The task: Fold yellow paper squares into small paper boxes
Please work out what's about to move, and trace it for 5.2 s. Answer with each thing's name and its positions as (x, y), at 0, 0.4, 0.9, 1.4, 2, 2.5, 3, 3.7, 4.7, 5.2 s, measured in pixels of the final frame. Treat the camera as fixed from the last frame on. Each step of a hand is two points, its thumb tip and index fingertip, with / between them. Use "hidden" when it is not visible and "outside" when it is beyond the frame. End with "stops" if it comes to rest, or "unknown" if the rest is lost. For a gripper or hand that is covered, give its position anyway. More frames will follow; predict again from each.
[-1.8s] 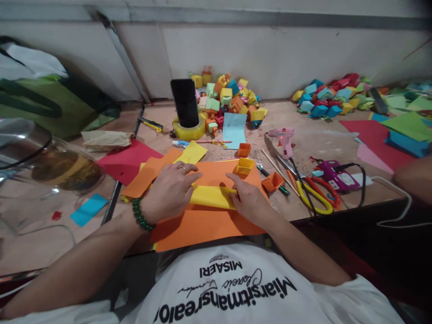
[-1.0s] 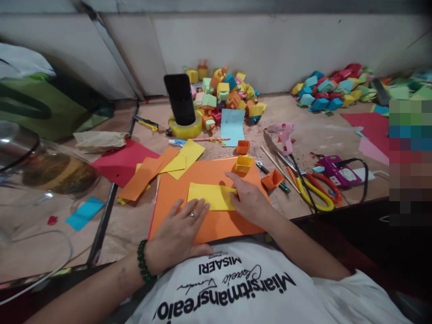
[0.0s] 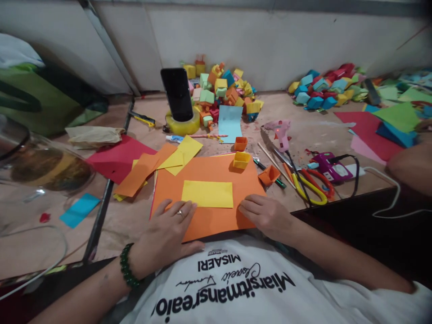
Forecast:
yellow paper square: (208, 193) (202, 193) (202, 195) (205, 194) (211, 204) (211, 193) (210, 199) (213, 197) (214, 197) (215, 194)
left hand: (205, 242)/(197, 207) (201, 238)/(195, 209) (178, 210)/(178, 198) (191, 220)/(203, 210) (181, 215)/(187, 220) (189, 197)/(179, 204) (194, 195)/(190, 183) (194, 193)/(188, 198) (194, 192)/(188, 199) (192, 190)/(187, 198)
right hand: (244, 213)/(241, 216) (212, 214)/(205, 213) (240, 211)/(227, 212) (230, 210)/(218, 205) (232, 223)/(226, 214) (227, 190)/(227, 180) (226, 193)/(232, 193) (230, 188)/(229, 182) (234, 185)/(233, 174) (235, 183)/(239, 170)

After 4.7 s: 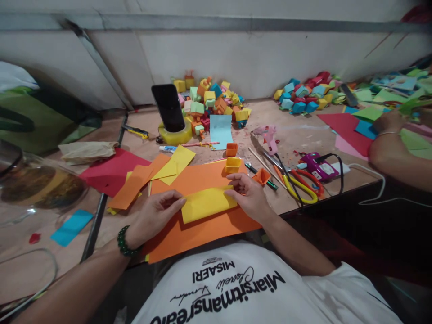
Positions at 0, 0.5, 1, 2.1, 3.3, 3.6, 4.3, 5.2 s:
left hand: (188, 200)/(183, 208) (185, 198)/(181, 207) (184, 199)/(181, 207) (191, 218)/(201, 215) (191, 245)/(200, 233) (182, 251)/(195, 230) (187, 251)/(195, 232) (194, 223)/(191, 200)
right hand: (226, 190)/(226, 180) (227, 188)/(230, 176) (226, 191)/(230, 176) (220, 202)/(213, 211) (218, 225)/(217, 225) (230, 220)/(228, 224) (225, 223)/(220, 224) (210, 209)/(207, 193)

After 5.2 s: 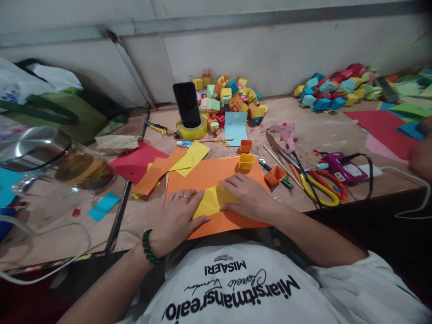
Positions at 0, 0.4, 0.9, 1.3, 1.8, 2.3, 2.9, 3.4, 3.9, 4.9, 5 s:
yellow paper square: (213, 200) (212, 199) (215, 208) (212, 206) (213, 202) (211, 192) (212, 192) (215, 201) (214, 193) stops
left hand: (206, 213)/(204, 191) (201, 206)/(200, 178) (209, 217)/(208, 185) (203, 208)/(202, 183) (206, 219)/(208, 201) (190, 203)/(199, 185) (188, 212)/(190, 197) (201, 223)/(209, 218) (192, 206)/(201, 189) (193, 199)/(188, 174) (196, 205)/(202, 192)
right hand: (221, 201)/(219, 186) (238, 186)/(222, 184) (235, 197)/(227, 201) (230, 203)/(229, 206) (235, 204)/(226, 207) (230, 193)/(220, 187) (254, 197)/(242, 202) (242, 202)/(225, 203) (237, 199)/(229, 183) (251, 198)/(239, 202) (246, 198)/(236, 199)

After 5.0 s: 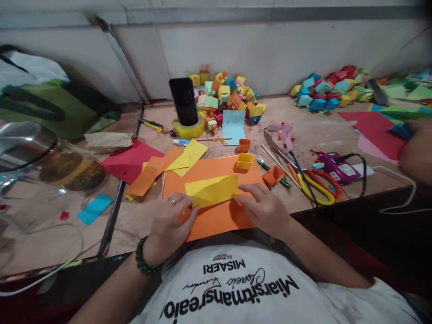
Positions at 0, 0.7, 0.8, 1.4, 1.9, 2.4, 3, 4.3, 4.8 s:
yellow paper square: (212, 191) (218, 201) (219, 198) (221, 192) (222, 195) (215, 188) (213, 191) (208, 189) (208, 189)
left hand: (194, 206)/(201, 193) (182, 217)/(207, 203) (181, 215)/(206, 196) (207, 208)/(223, 197) (200, 216)/(207, 208) (198, 208)/(212, 198) (204, 219)/(206, 207) (199, 221)/(202, 210) (197, 220)/(200, 212)
right hand: (246, 199)/(235, 199) (236, 214)/(231, 212) (238, 213)/(233, 208) (230, 206)/(226, 206) (261, 203)/(250, 206) (241, 198)/(229, 191) (226, 214)/(216, 210) (221, 200)/(223, 204) (221, 200)/(224, 204)

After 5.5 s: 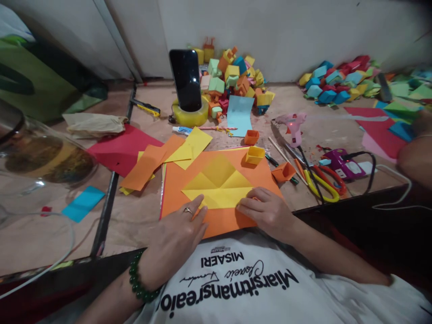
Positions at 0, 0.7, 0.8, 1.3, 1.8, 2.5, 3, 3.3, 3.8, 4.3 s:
left hand: (205, 219)/(206, 209) (206, 210)/(213, 202) (202, 208)/(211, 205) (199, 203)/(208, 196) (209, 226)/(216, 214) (205, 225)/(215, 216) (209, 225)/(215, 215) (208, 226)/(215, 216) (210, 214)/(220, 207) (201, 208)/(211, 200)
right hand: (243, 211)/(236, 214) (257, 202)/(248, 208) (261, 199)/(245, 196) (246, 205)/(238, 209) (233, 207)/(231, 210) (228, 197)/(234, 201) (221, 206)/(225, 184) (243, 196)/(239, 178) (256, 201)/(240, 185) (238, 208)/(230, 213)

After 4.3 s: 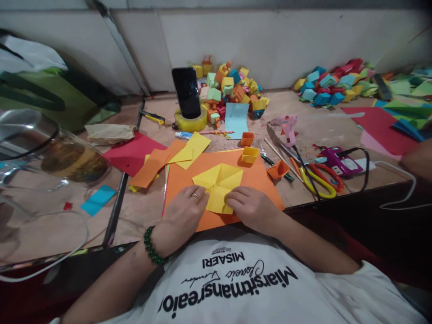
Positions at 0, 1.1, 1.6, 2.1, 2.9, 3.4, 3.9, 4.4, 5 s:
left hand: (199, 203)/(209, 196) (201, 214)/(211, 208) (202, 215)/(210, 208) (202, 214)/(210, 208) (201, 203)/(209, 209) (200, 205)/(210, 197) (199, 220)/(210, 213) (198, 221)/(211, 212) (199, 220)/(209, 215)
right hand: (234, 203)/(227, 209) (218, 190)/(225, 191) (219, 188)/(226, 191) (229, 195)/(225, 178) (244, 197)/(228, 183) (234, 210)/(222, 208) (223, 200)/(225, 202) (220, 195)/(223, 197) (217, 196)/(223, 196)

